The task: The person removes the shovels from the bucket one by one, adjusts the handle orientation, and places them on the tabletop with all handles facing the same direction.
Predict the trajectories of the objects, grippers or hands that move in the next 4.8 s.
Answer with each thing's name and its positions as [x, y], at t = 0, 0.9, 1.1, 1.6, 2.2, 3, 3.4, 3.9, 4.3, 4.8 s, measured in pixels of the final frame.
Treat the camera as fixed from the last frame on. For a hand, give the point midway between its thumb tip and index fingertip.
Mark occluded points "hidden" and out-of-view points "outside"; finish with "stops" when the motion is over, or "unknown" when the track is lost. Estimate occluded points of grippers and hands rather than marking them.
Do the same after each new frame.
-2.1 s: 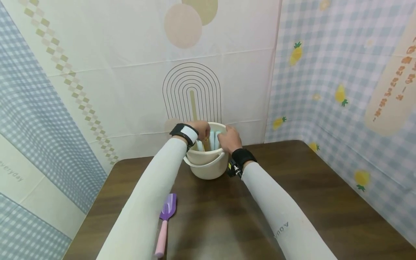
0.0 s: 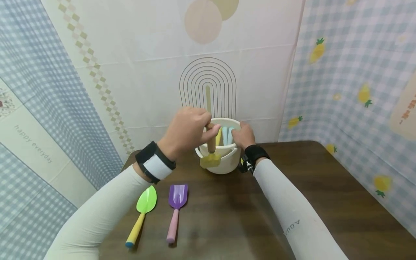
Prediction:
yellow shovel with wooden handle: [211, 152] [208, 190] [206, 193] [205, 199] [206, 202] [206, 205] [206, 205] [206, 206] stops
left hand: [213, 128] [211, 175] [209, 179] [206, 191] [207, 212] [210, 225] [211, 228] [211, 233] [210, 232] [207, 204]

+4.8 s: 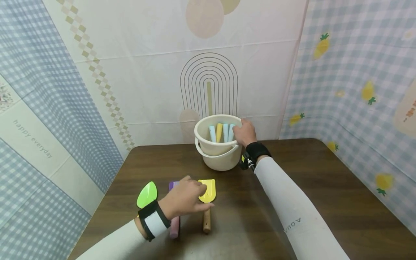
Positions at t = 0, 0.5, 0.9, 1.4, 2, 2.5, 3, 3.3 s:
left hand: [207, 201] [203, 142] [203, 124] [205, 120] [205, 126] stops
right hand: [239, 124] [239, 123] [239, 123] [238, 125] [240, 122] [237, 126] [233, 117] [228, 120]

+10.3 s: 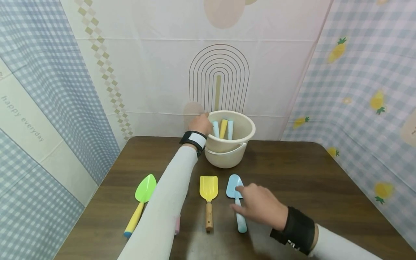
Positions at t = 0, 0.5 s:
right hand: [235, 199] [238, 142]

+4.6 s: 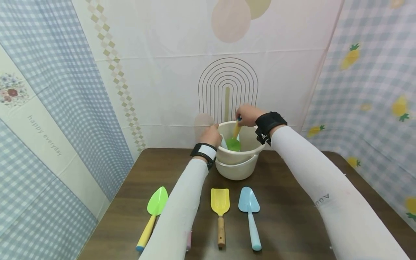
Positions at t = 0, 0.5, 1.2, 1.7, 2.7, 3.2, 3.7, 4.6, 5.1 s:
green shovel with yellow handle: [235, 136] [244, 132] [261, 123] [277, 126] [299, 183] [295, 192] [290, 200] [285, 211] [284, 213]
right hand: [240, 124] [248, 113] [263, 98] [284, 100] [308, 162] [305, 177] [296, 201] [295, 231] [293, 238]

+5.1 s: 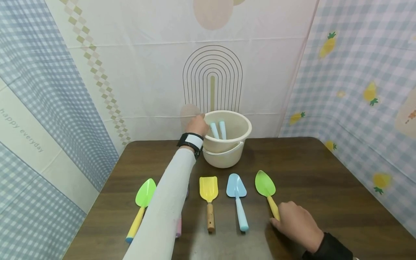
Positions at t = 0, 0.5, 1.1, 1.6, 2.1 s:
right hand: [278, 221] [279, 217] [260, 152] [233, 117] [220, 113]

